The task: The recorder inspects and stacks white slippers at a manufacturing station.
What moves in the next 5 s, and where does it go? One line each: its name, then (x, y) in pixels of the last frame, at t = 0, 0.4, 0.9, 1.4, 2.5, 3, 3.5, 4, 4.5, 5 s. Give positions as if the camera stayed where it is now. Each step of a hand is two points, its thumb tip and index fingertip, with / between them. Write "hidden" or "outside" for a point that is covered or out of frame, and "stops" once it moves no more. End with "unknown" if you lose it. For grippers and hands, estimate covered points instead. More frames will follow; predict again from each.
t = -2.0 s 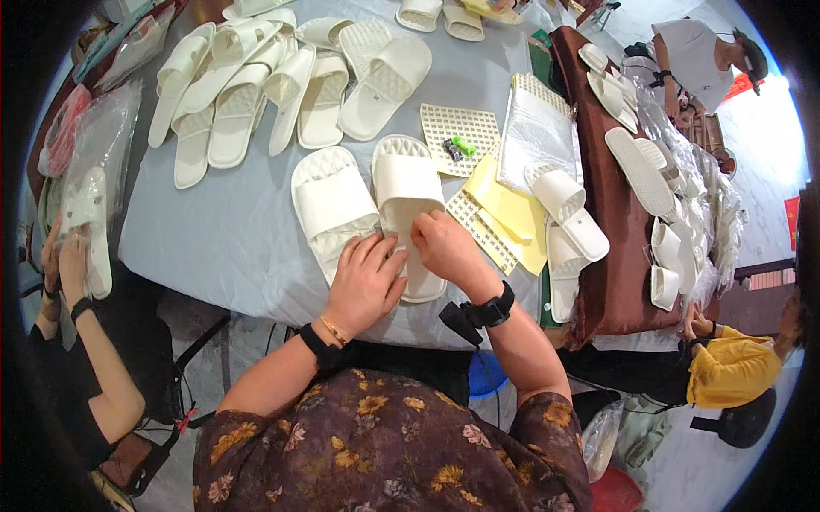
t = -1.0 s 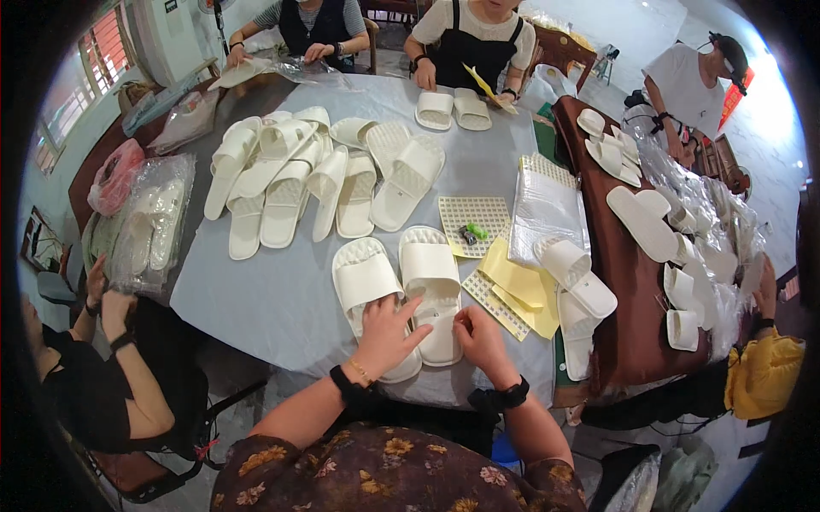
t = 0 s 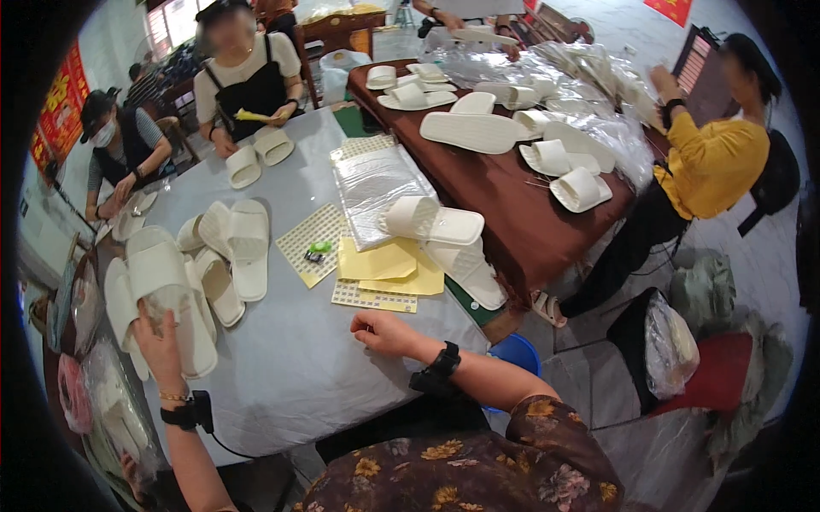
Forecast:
pair of white slippers: (159, 301) (189, 331) (263, 352) (263, 356) (257, 360) (246, 357) (152, 317) (160, 344) stops
left hand: (165, 315)/(143, 299) (179, 357)/(174, 332) (256, 349)/(260, 327) (275, 413)/(275, 390) (279, 387)/(281, 368) (252, 383)/(255, 358) (161, 314)/(151, 306) (264, 398)/(242, 387) (272, 402)/(252, 394) (284, 403)/(264, 395)
right hand: (357, 334)/(356, 331) (452, 269)/(451, 268) (349, 361)/(341, 325) (351, 360)/(348, 323) (328, 425)/(304, 400) (339, 392)/(327, 377) (374, 369)/(369, 357) (386, 343)/(382, 335) (506, 155)/(508, 146) (498, 149)/(495, 137)

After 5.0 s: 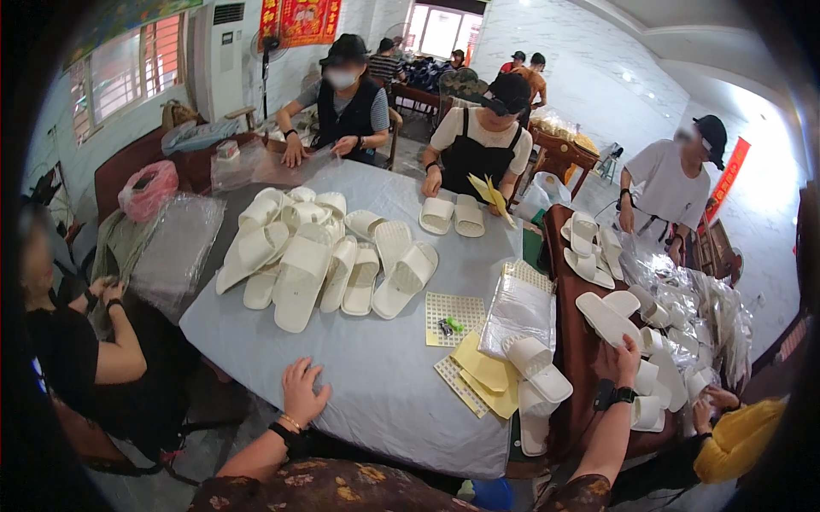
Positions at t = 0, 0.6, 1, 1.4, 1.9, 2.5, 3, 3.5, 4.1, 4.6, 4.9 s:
pair of white slippers: (610, 319) (610, 296) (493, 337) (391, 352) (346, 331) (332, 355) (385, 386) (382, 381) (381, 370) stops
left hand: (326, 388)/(318, 370) (327, 389)/(319, 371) (333, 378)/(326, 356) (363, 414)/(366, 360) (334, 360)/(339, 345) (316, 359)/(320, 348) (358, 390)/(350, 367) (351, 400)/(342, 367) (397, 423)/(397, 396) stops
right hand: (616, 348)/(620, 337) (652, 299)/(656, 287) (600, 330)/(612, 312) (432, 375)/(429, 355) (423, 383)/(424, 341) (372, 373)/(380, 351) (432, 384)/(436, 370) (425, 374)/(429, 361) (411, 408)/(413, 406) stops

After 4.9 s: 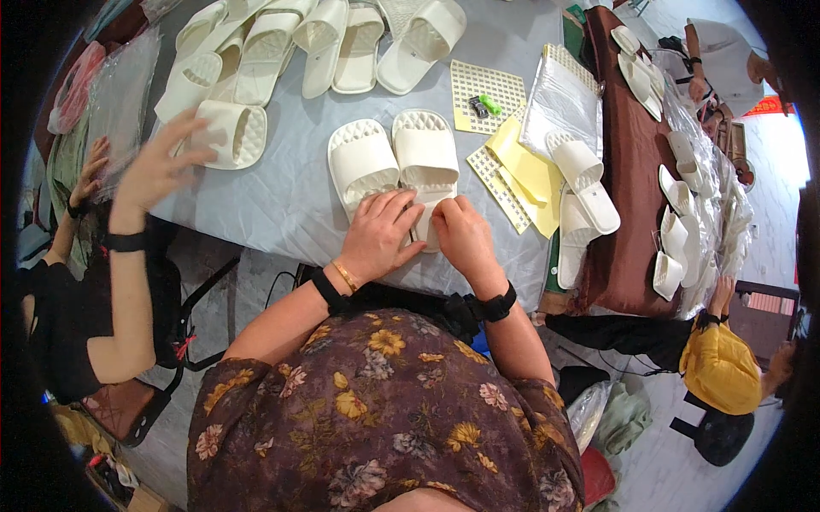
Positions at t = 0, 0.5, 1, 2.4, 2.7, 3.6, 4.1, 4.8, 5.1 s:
right hand: (437, 220)/(440, 215) (440, 221)/(444, 216) (441, 197)/(443, 197) (438, 198)/(446, 192) (446, 195)/(450, 191) (462, 193)/(458, 195) (464, 185)/(460, 187) stops

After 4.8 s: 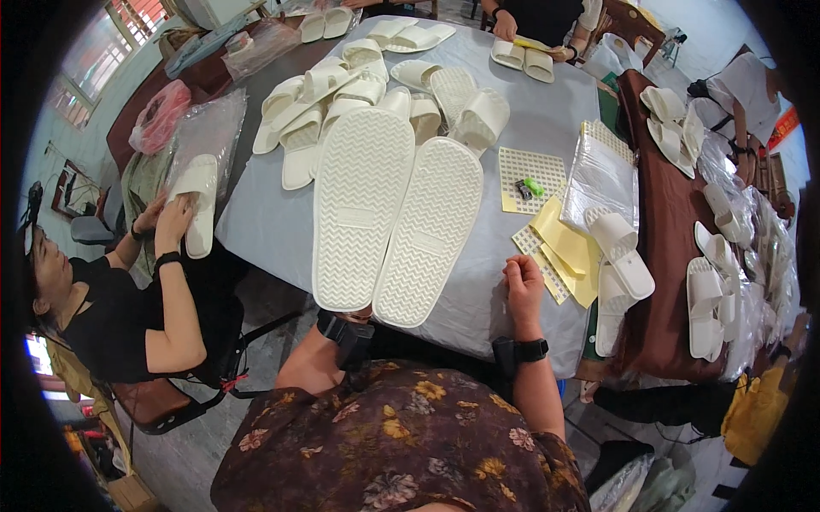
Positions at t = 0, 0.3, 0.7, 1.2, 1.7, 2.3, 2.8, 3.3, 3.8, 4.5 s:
pair of white slippers: hidden hidden (456, 229) (409, 166) (325, 136) stops
pair of white slippers: (710, 307) (710, 307) (710, 307) (710, 307) (710, 307) (710, 307) (728, 289) (630, 292) (430, 256) (437, 266)
right hand: (509, 261)/(506, 262) (514, 261)/(510, 263) (517, 260)/(515, 264) (507, 266)/(506, 267) (509, 262)/(506, 262) (689, 292)/(693, 292) (735, 290)/(739, 281) (736, 356)/(741, 310) (459, 304)/(452, 261) (489, 271)/(504, 246)

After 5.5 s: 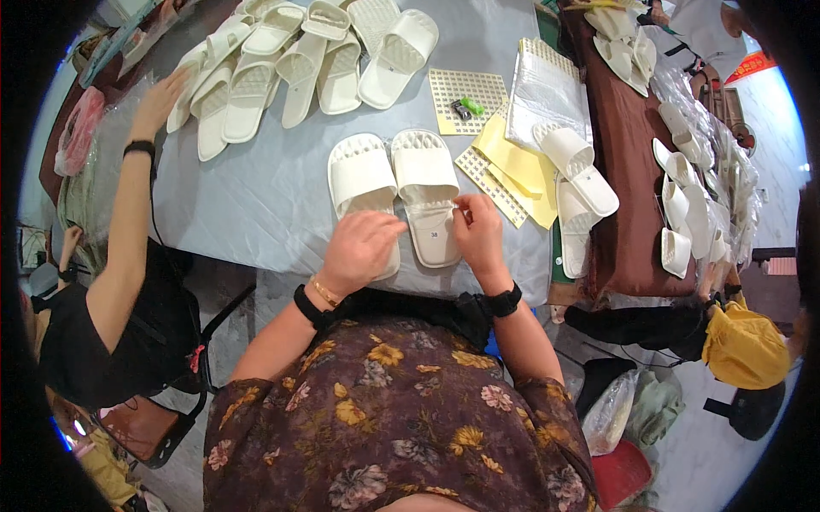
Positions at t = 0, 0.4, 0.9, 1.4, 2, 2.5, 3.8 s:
left hand: (387, 237)/(393, 215) (421, 253)/(427, 213) unknown
right hand: (458, 212)/(458, 199) (443, 239)/(441, 232) (443, 239)/(442, 231) (442, 235)/(443, 231) (448, 230)/(452, 226) (444, 213)/(447, 211) (447, 216)/(454, 207)

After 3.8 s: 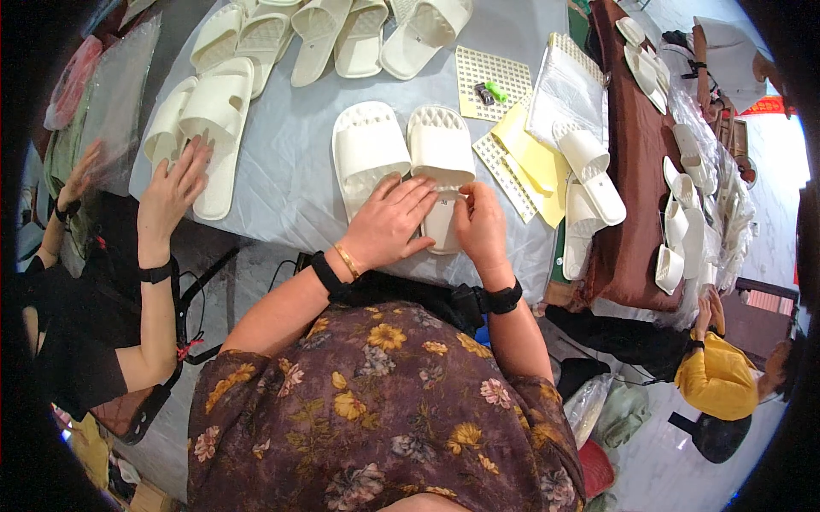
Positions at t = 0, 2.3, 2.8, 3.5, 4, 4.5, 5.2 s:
pair of white slippers: (405, 170) hidden hidden (356, 163) (359, 177) (356, 172) (294, 28)
right hand: (455, 201)/(463, 192) (470, 204)/(472, 204) (469, 206)/(473, 207) (470, 207)/(473, 207) (469, 204)/(473, 205) (468, 205)/(472, 207) (509, 208)/(510, 206)

